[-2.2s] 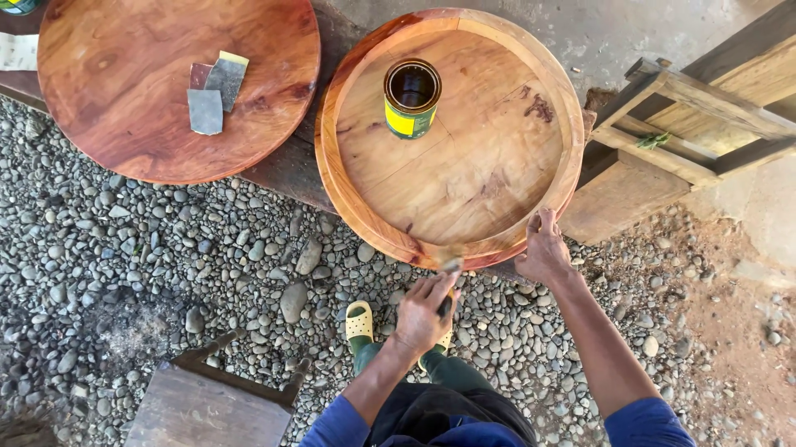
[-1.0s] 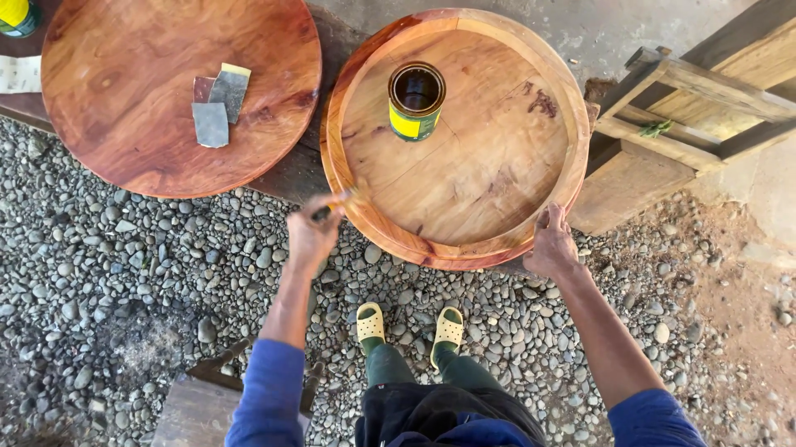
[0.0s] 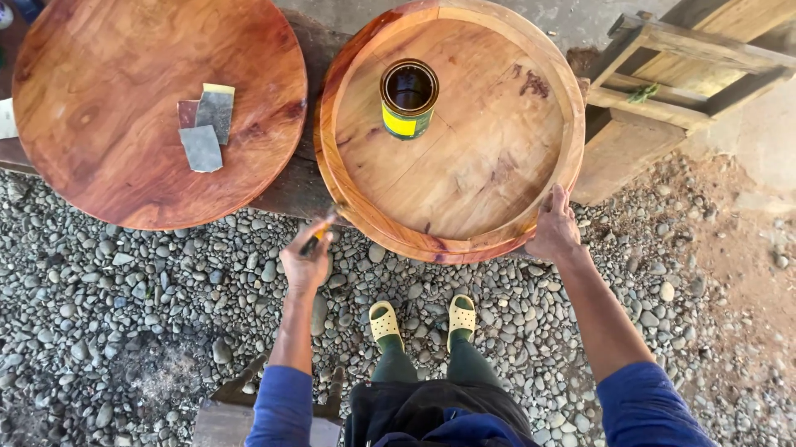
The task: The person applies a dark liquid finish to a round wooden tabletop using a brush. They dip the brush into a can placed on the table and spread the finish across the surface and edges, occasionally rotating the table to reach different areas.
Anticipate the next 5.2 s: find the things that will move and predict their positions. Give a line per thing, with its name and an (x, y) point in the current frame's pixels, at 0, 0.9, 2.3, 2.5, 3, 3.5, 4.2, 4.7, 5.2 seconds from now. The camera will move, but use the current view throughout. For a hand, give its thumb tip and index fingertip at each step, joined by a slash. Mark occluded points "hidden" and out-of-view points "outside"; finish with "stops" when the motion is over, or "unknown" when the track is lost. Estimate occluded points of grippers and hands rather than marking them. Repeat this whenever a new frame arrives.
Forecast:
round wooden tabletop with raised rim: (450, 130) (452, 127) (487, 170) (485, 172) (457, 135) (461, 133) (474, 147) (472, 122) (476, 133)
paintbrush with orange and black handle: (321, 232) (519, 254) (421, 313) (413, 315) (349, 252) (409, 291) (386, 289) (361, 241) (429, 74)
left hand: (326, 233)/(326, 223) (525, 265)/(524, 254) (408, 303)/(408, 297) (402, 303)/(403, 302) (341, 237)/(344, 239) (403, 278)/(401, 271) (375, 271)/(380, 272) (354, 217)/(353, 223) (444, 53)/(432, 61)
right hand: (527, 242)/(557, 188) (541, 237)/(547, 187) (554, 288)/(561, 253) (549, 297)/(556, 259) (475, 278)/(498, 245) (535, 251)/(545, 219) (510, 289)/(530, 263) (475, 269)/(500, 248) (474, 222)/(487, 223)

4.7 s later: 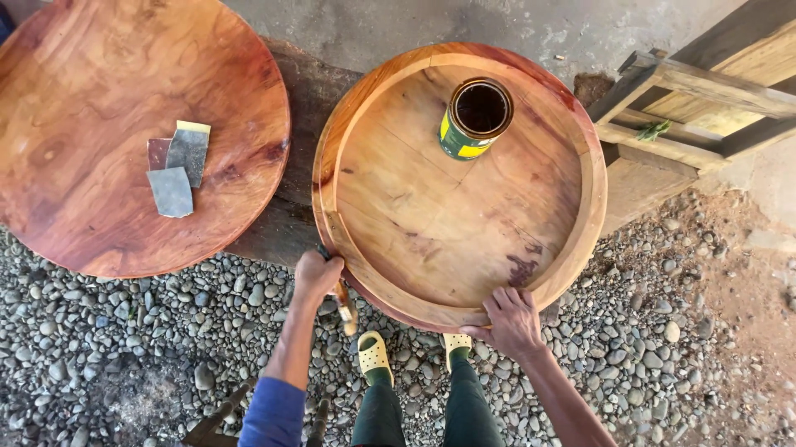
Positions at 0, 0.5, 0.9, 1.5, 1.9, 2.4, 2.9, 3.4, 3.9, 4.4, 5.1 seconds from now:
paintbrush with orange and black handle: (341, 294) (404, 157) (476, 91) (464, 108) (433, 126) (435, 125) (443, 132) (450, 115) (416, 124) (354, 171) (315, 305)
open green and yellow can of finish: (475, 119) (475, 119) (475, 119) (497, 117) (455, 142) (445, 146) (446, 147) (447, 146) (440, 138) (440, 138) (428, 146)
left hand: (335, 267)/(333, 275) (421, 137)/(408, 141) (488, 90)/(475, 78) (465, 123)/(462, 107) (438, 137)/(431, 122) (438, 101)/(423, 114) (457, 127)/(441, 114) (453, 101)/(444, 98) (409, 106)/(400, 110) (340, 158)/(330, 159) (318, 307)/(310, 304)
right hand: (461, 335)/(490, 311) (462, 280)/(478, 280) (467, 281)/(479, 281) (472, 280)/(483, 277) (470, 281)/(482, 280) (461, 277)/(481, 270) (411, 176)/(468, 128) (412, 170)/(463, 126) (413, 171)/(458, 123) (425, 174)/(472, 123) (503, 289)/(525, 264)

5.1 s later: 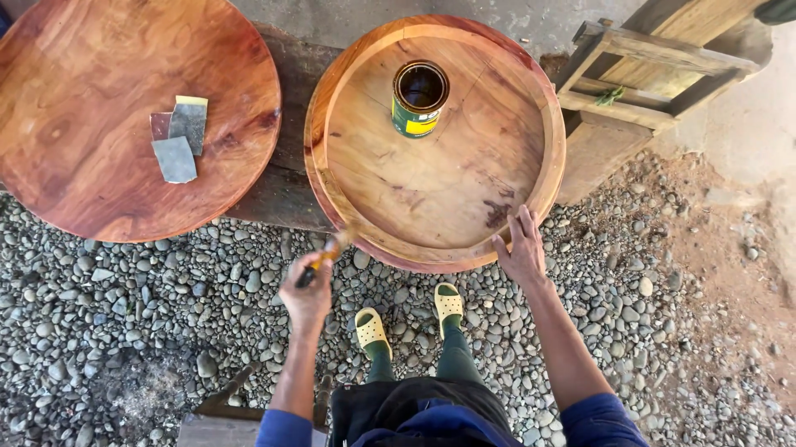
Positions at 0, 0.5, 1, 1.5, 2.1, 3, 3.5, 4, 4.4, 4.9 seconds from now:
paintbrush with orange and black handle: (323, 257) (418, 302) (345, 247) (462, 308) (389, 291) (318, 244) (335, 263) (290, 202) (364, 286) (329, 266)
left hand: (326, 260)/(319, 257) (429, 308)/(429, 301) (350, 255)/(349, 238) (469, 327)/(473, 314) (396, 297)/(397, 292) (320, 248)/(318, 246) (335, 266)/(334, 260) (285, 201)/(286, 201) (367, 291)/(365, 288) (336, 270)/(331, 262)
right hand: (494, 238)/(511, 214) (499, 255)/(518, 211) (504, 264)/(519, 213) (521, 256)/(507, 210) (522, 257)/(506, 205) (513, 261)/(510, 208) stops

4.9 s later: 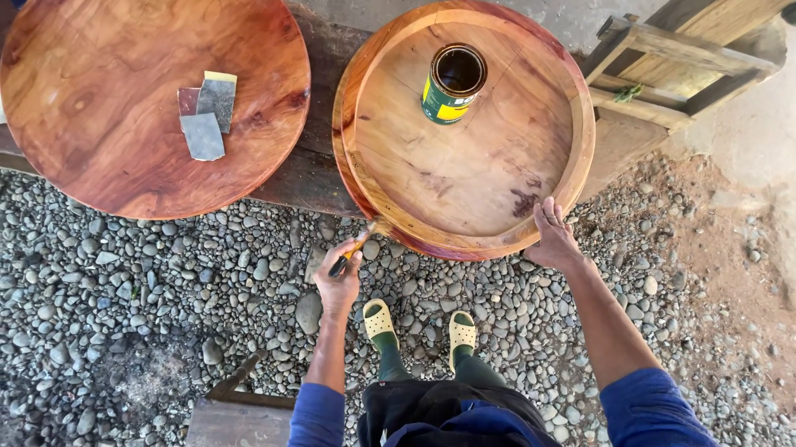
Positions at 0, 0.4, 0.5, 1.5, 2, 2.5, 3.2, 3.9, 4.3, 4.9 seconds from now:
round wooden tabletop with raised rim: (464, 130) (466, 135) (465, 135) (465, 132) (459, 132) (464, 153) (457, 161) (491, 160) (474, 126) (470, 117)
paintbrush with orange and black handle: (353, 250) (446, 296) (430, 280) (439, 258) (407, 287) (465, 321) (485, 308) (431, 284) (374, 249) (350, 229)
left hand: (360, 254)/(355, 245) (444, 306)/(446, 295) (434, 290)/(434, 279) (441, 264)/(436, 256) (403, 298)/(399, 295) (473, 312)/(471, 313) (476, 284)/(482, 294) (441, 271)/(441, 285) (374, 195)/(369, 211) (365, 216)/(355, 226)
right hand: (532, 254)/(539, 202) (537, 256)/(541, 205) (537, 255)/(541, 204) (563, 220)/(555, 172) (559, 213)/(557, 171) (546, 259)/(552, 219) (574, 220)/(567, 187) (560, 262)/(570, 235) (478, 256)/(500, 229) (481, 246)/(495, 223)

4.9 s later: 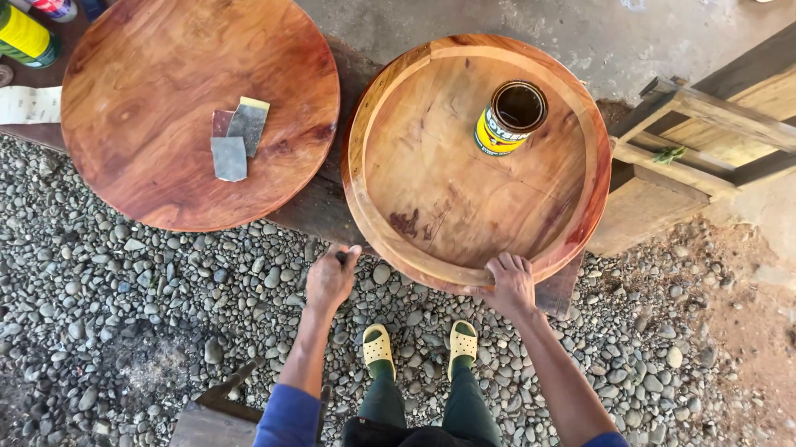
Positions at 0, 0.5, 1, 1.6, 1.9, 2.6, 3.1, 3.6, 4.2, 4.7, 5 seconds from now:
paintbrush with orange and black handle: (341, 258) (381, 281) (331, 179) (337, 234) (338, 217) (317, 186) (351, 253) (330, 203) (322, 205) (319, 208) (329, 243)
left hand: (356, 249)/(347, 256) (379, 280)/(377, 273) (337, 182)/(334, 170) (345, 236)/(348, 226) (344, 219)/(340, 209) (319, 192)/(313, 187) (349, 248)/(353, 255) (333, 207)/(330, 202) (324, 212)/(322, 205) (317, 217)/(312, 211) (318, 242)/(316, 237)
right hand: (470, 293)/(487, 271) (464, 298)/(481, 277) (468, 303)/(485, 276) stops

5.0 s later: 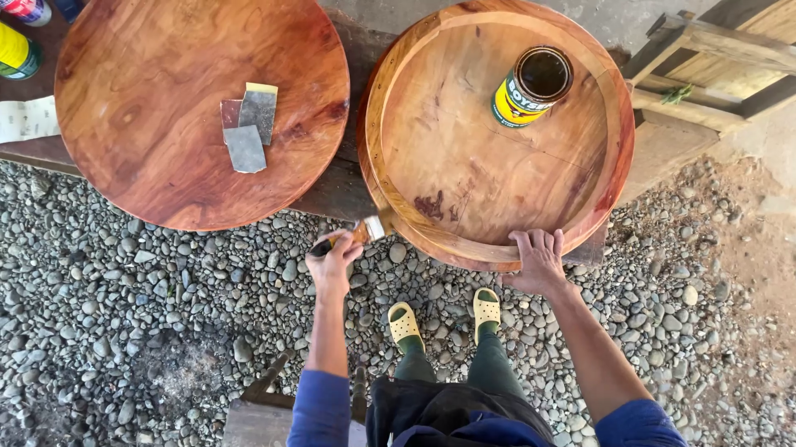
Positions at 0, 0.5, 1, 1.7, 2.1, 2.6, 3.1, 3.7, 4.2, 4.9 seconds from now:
round wooden tabletop with raised rim: (496, 134) (496, 134) (495, 135) (502, 143) (499, 145) (504, 145) (506, 146) (507, 147) (500, 144) (496, 141)
paintbrush with orange and black handle: (356, 235) (347, 223) (385, 242) (423, 290) (481, 292) (415, 279) (537, 296) (482, 286) (374, 259) (436, 285)
left hand: (345, 235)/(341, 230) (343, 225)/(337, 220) (390, 245)/(386, 239) (428, 291)/(430, 280) (488, 299)/(486, 289) (418, 283)/(419, 277) (539, 299)/(542, 287) (492, 303)/(493, 292) (382, 267)/(382, 262) (442, 290)/(445, 280)
right hand: (502, 283)/(515, 232) (502, 283)/(515, 234) (504, 284)/(515, 233) (554, 277)/(537, 237) (574, 274)/(562, 230) (579, 275)/(560, 230) (579, 274)/(562, 230) (581, 275)/(559, 231) (571, 277)/(559, 233) (567, 278)/(560, 233)

